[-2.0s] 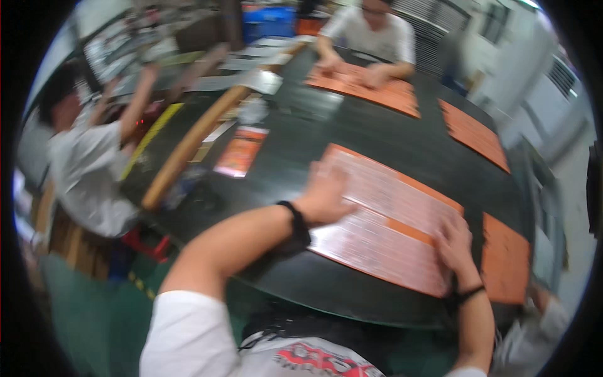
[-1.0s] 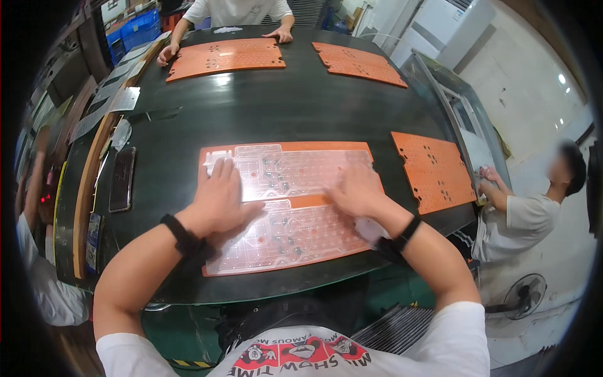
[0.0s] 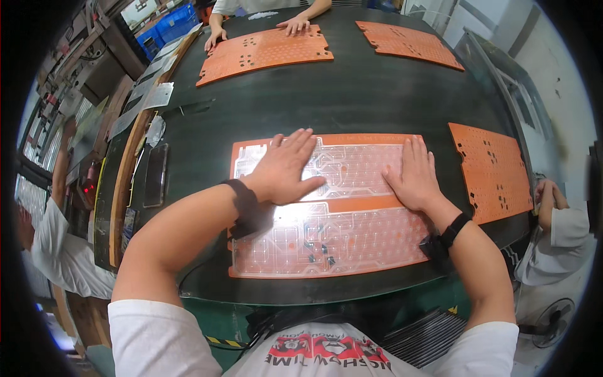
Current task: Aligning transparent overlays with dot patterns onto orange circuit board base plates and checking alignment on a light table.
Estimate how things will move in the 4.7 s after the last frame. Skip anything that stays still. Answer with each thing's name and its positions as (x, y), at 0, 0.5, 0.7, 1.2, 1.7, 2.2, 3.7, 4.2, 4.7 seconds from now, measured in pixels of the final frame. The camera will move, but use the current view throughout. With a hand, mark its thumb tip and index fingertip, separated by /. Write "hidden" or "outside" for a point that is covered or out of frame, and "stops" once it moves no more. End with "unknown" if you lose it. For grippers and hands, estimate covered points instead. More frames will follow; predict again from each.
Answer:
transparent circuit overlay sheet: (325, 241) (325, 241) (325, 241) (325, 241) (325, 241) (325, 241) (419, 193) (502, 268) (535, 311)
left hand: (319, 180)/(311, 136) (325, 263)/(331, 219) (331, 259)/(310, 210) (346, 247)/(328, 196) (275, 238)/(251, 197) (294, 245)/(262, 200) (67, 239)/(57, 230) (384, 356)/(406, 327) outside/(455, 376)
right hand: (387, 170)/(411, 141) (335, 233)/(339, 192) (383, 226)/(408, 191) (401, 224)/(430, 190) (404, 221)/(432, 185) (411, 217)/(434, 181) (498, 144)/(500, 153) unknown

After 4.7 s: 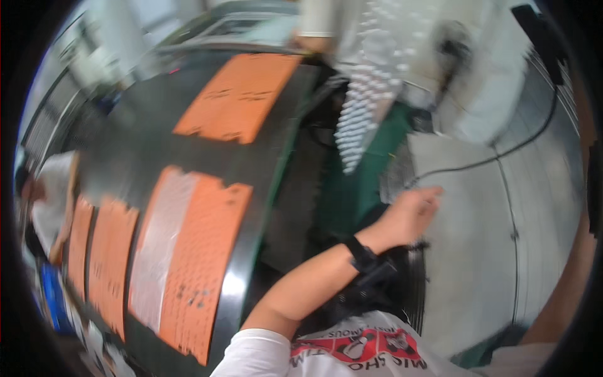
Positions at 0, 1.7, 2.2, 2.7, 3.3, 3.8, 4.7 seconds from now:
transparent circuit overlay sheet: (372, 80) hidden hidden hidden hidden hidden (512, 193)
transparent circuit overlay sheet: (158, 247) (158, 247) (158, 247) (164, 228) (149, 151) (212, 29) (479, 260)
left hand: (434, 206)/(438, 195) (323, 225)/(321, 206) (308, 269)/(296, 245) (253, 350)/(228, 333) (240, 299)/(228, 284) (305, 155)/(296, 142) (461, 253)/(477, 241)
right hand: outside (482, 240)/(484, 242) (313, 137)/(308, 134) (157, 316)/(157, 303) (100, 119)/(104, 117) outside (499, 308)/(497, 306)

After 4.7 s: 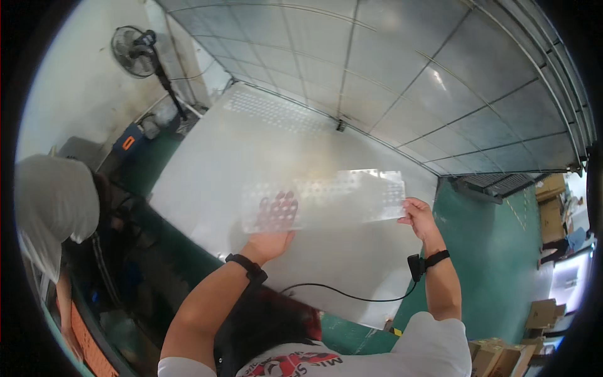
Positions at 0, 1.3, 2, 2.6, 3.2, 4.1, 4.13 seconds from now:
orange perforated base plate: outside outside outside outside (109, 367) outside outside
left hand: (291, 233)/(291, 205) (184, 364)/(157, 354) outside outside outside outside outside
right hand: (403, 202)/(399, 203) (185, 223)/(187, 219) outside outside/(161, 374) (106, 360)/(97, 346) outside outside

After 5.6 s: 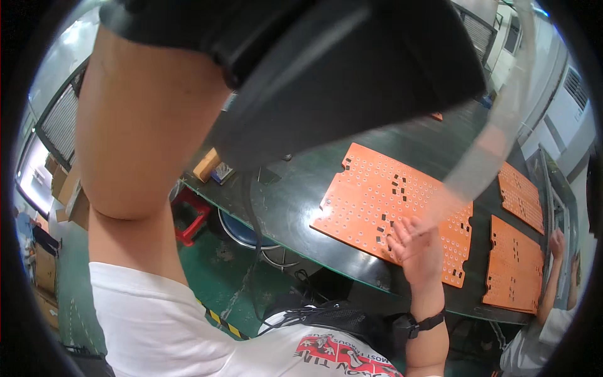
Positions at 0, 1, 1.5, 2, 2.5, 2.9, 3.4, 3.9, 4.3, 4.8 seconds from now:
transparent circuit overlay sheet: (490, 141) (399, 231) (397, 231) (400, 237) (402, 240) (398, 234) (393, 235) stops
transparent circuit overlay sheet: hidden hidden hidden hidden hidden hidden (254, 100) (254, 100) (258, 100) (384, 100)
left hand: outside (323, 211)/(321, 210) (321, 208)/(318, 209) (341, 238)/(344, 212) (339, 242)/(342, 213) (340, 240)/(342, 211) (317, 195)/(311, 174) (269, 153)/(260, 140) (237, 133)/(236, 131) unknown
right hand: (434, 222)/(412, 217) (477, 280)/(475, 277) (473, 282)/(469, 281) (464, 282)/(464, 282) (461, 281)/(463, 283) (442, 275)/(454, 262) (447, 282)/(459, 270) (462, 285)/(480, 272) (457, 282)/(468, 276) (439, 241)/(453, 221)

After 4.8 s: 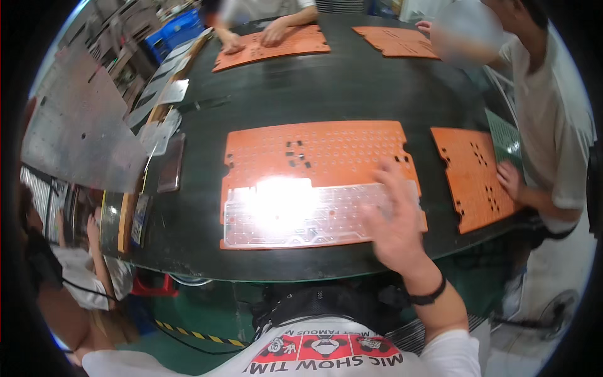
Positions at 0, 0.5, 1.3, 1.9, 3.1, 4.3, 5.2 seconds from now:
transparent circuit overlay sheet: (178, 109) (376, 33) (316, 158) (318, 159) (334, 164) stops
right hand: (362, 208)/(371, 176) (398, 129)/(379, 127) (427, 152)/(420, 158) (413, 163)/(414, 164) (378, 180)/(387, 153) (389, 177)/(406, 145) (393, 220)/(412, 186)

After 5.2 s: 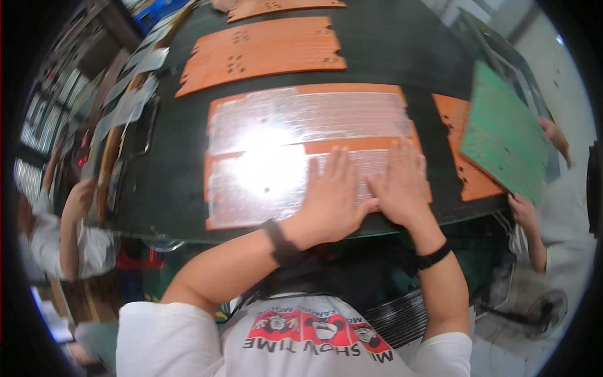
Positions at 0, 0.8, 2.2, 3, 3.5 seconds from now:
transparent circuit overlay sheet: (306, 185) (306, 185) (301, 181) (494, 127) (569, 272)
left hand: (362, 201)/(342, 158) (258, 204)/(236, 159) (179, 217)/(193, 212) (384, 292)/(383, 285) (486, 302)/(499, 287)
right hand: (369, 181)/(392, 144) (394, 172)/(418, 136) (214, 213)/(236, 207) (563, 73)/(570, 86) unknown

